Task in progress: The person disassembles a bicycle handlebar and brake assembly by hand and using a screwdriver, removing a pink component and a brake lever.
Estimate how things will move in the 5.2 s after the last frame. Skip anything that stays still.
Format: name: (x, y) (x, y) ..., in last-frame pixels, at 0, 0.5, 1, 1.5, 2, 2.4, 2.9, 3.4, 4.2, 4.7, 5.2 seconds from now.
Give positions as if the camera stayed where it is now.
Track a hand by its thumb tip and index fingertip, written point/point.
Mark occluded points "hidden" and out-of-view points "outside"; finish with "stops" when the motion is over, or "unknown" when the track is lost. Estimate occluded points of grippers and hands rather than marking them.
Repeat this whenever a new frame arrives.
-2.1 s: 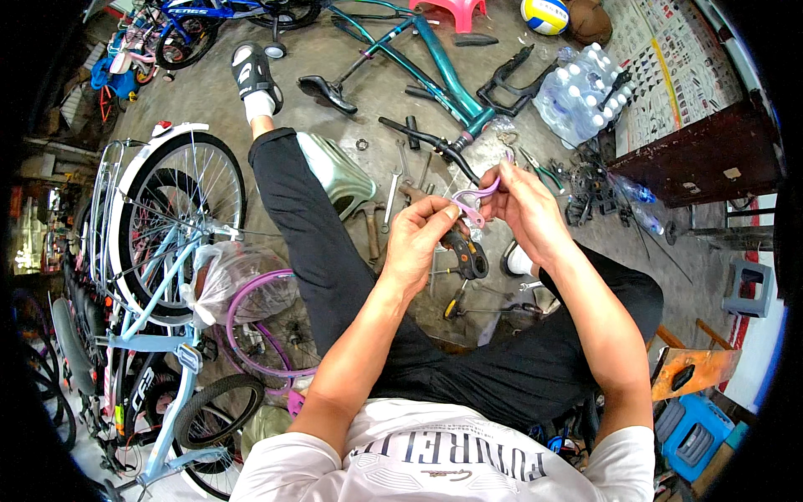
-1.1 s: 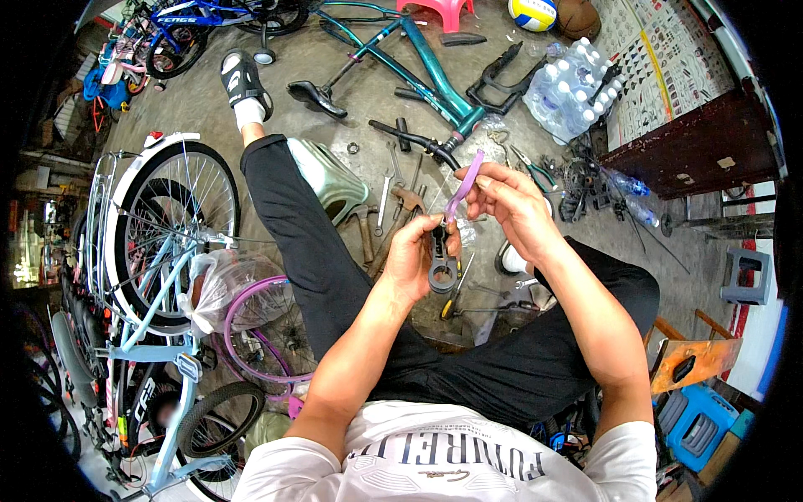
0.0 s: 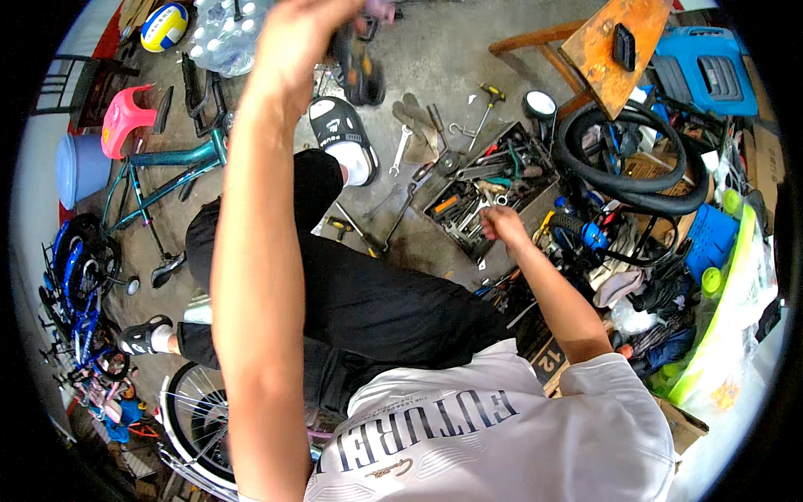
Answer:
pink brake lever blade: (379, 10) (383, 59) (398, 71) (411, 55) (428, 60) (417, 67) (417, 62) (433, 24) outside (165, 142) (210, 155)
black brake lever housing: (359, 69) (358, 117) (358, 120) (367, 119) (383, 120) (370, 127) (371, 123) (380, 101) (247, 107) (178, 309) (220, 287)
small round metal tin: (448, 163) (448, 163) (450, 144) (451, 121) (453, 95) (418, 46) (415, 41) hidden hidden hidden hidden
left hand: (348, 6)/(353, 10) (373, 63)/(368, 74) (371, 71)/(365, 83) (373, 59)/(368, 69) (394, 60)/(388, 76) (386, 63)/(386, 76) (383, 58)/(384, 70) (386, 24)/(390, 37) (192, 3)/(228, 8) (106, 267)/(120, 251) (164, 249)/(177, 244)
right hand: (484, 207)/(479, 214) (469, 236)/(468, 237) (442, 162)/(446, 152) (445, 165)/(448, 150) (481, 80)/(443, 79) (461, 36)/(407, 28) (459, 27)/(402, 22) (426, 130)/(432, 117) outside/(269, 2) (84, 210)/(100, 218) (149, 216)/(165, 218)

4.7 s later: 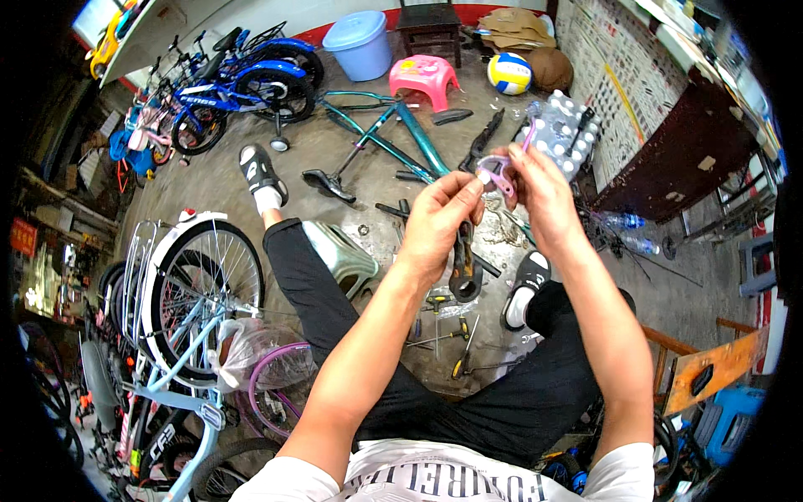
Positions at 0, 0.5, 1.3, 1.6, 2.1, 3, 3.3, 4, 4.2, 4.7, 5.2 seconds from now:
pink brake lever blade: (504, 169) (492, 205) hidden hidden (466, 218) stops
black brake lever housing: (464, 266) (451, 281) (446, 264) (444, 262) (445, 259) (547, 158) (545, 156) (531, 132) (520, 147) (509, 144) (525, 150)
black and yellow T-handle hex driver: (438, 302) (438, 302) (438, 302) (438, 302) (438, 302) (438, 302) (437, 299) (366, 158) (348, 161) (386, 158) (443, 169)
left hand: (474, 179)/(484, 190) (458, 217)/(463, 227) (403, 239)/(430, 251) (410, 246)/(425, 249) (423, 252)/(410, 236) (439, 328)/(429, 330) (441, 324)/(432, 328) (372, 177)/(381, 168) (355, 168)/(378, 152) (388, 168)/(417, 152) (437, 190)/(450, 147)
right hand: (518, 148)/(498, 158) (487, 197)/(481, 208) (464, 274)/(465, 253) (468, 265)/(452, 246) (458, 269)/(453, 243) (570, 163)/(556, 157) (563, 156)/(552, 156) (550, 132)/(539, 137) (536, 139)/(529, 145) (529, 135)/(522, 144) (538, 141)/(530, 143)

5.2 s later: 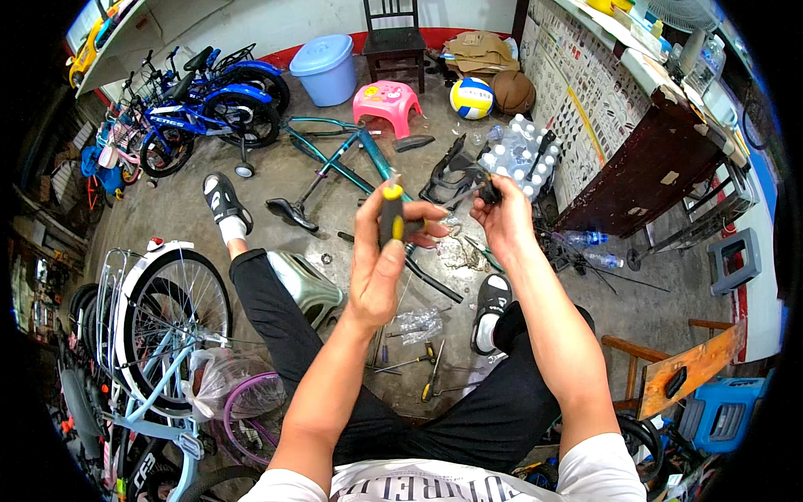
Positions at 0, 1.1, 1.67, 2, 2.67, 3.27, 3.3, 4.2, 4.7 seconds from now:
black brake lever housing: (482, 184) (494, 156) (460, 186) (458, 188) (461, 190) (453, 194) stops
black and yellow T-handle hex driver: (395, 223) (400, 259) (408, 197) (394, 174) (369, 138) (360, 140) (365, 139) (346, 159) (316, 185)
left hand: (392, 239)/(405, 195) (378, 253)/(407, 262) (436, 194)/(427, 164) (430, 172)/(433, 167) (430, 158)/(425, 157) (413, 160)/(420, 155) (416, 161)/(423, 155) (403, 171)/(405, 163) (391, 199)/(392, 202)
right hand: (495, 175)/(487, 177) (516, 152)/(511, 162) (475, 173)/(464, 184) (474, 172)/(464, 187) (476, 170)/(468, 186) (467, 175)/(462, 193) stops

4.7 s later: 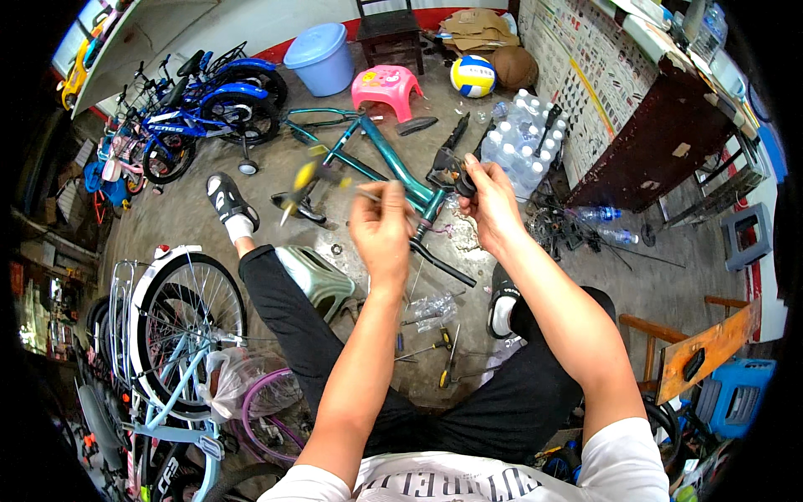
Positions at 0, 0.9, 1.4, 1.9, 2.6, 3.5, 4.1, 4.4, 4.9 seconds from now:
black brake lever housing: (459, 177) (437, 191) (439, 181) (433, 195) (431, 196) (433, 195) stops
black and yellow T-handle hex driver: (310, 177) (377, 160) (337, 168) (368, 139) (377, 147) (319, 234) (336, 227) (337, 185) (354, 181)
left hand: (392, 185)/(393, 188) (425, 200)/(424, 208) (406, 211)/(400, 209) (409, 208)/(399, 206) (408, 198)/(405, 191) (407, 194)/(406, 194) (413, 195)/(411, 201) (410, 193)/(408, 203) (417, 197)/(416, 201)
right hand: (472, 158)/(469, 176) (452, 187)/(453, 176) (451, 194)/(452, 171) (443, 208)/(440, 185) (437, 209)/(439, 185) (437, 209)/(439, 187) (438, 211)/(438, 190) stops

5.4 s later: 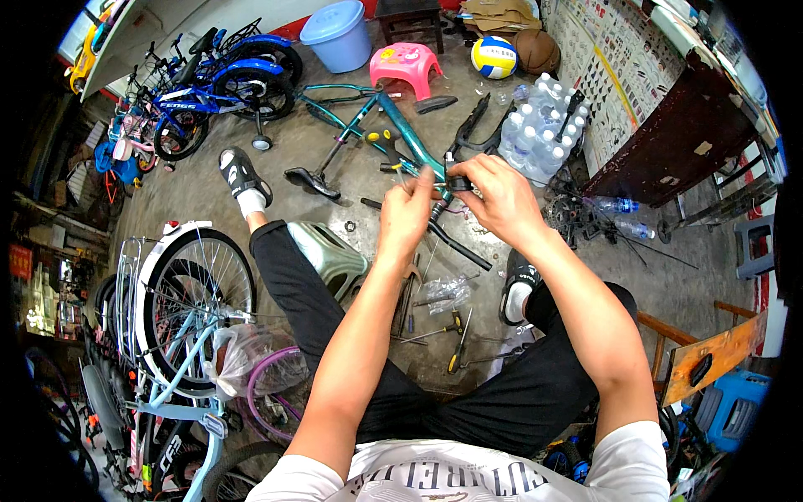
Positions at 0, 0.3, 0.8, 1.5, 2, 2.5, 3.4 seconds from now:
black brake lever housing: (457, 181) (454, 194) (461, 229) hidden hidden hidden hidden
black and yellow T-handle hex driver: (386, 146) (391, 152) (412, 155) (381, 208) (400, 228) (414, 227) (397, 283)
left hand: (432, 173)/(433, 192) (438, 193)/(433, 211) (422, 205)/(413, 221) (406, 244)/(415, 266) (409, 250)/(423, 265) (423, 264)/(430, 276) (409, 275)/(404, 272)
right hand: (464, 196)/(459, 174) (465, 209)/(455, 185) (470, 239)/(470, 232) (449, 252)/(444, 229) (706, 277)/(705, 271) (624, 381)/(628, 381) (459, 255)/(472, 245)

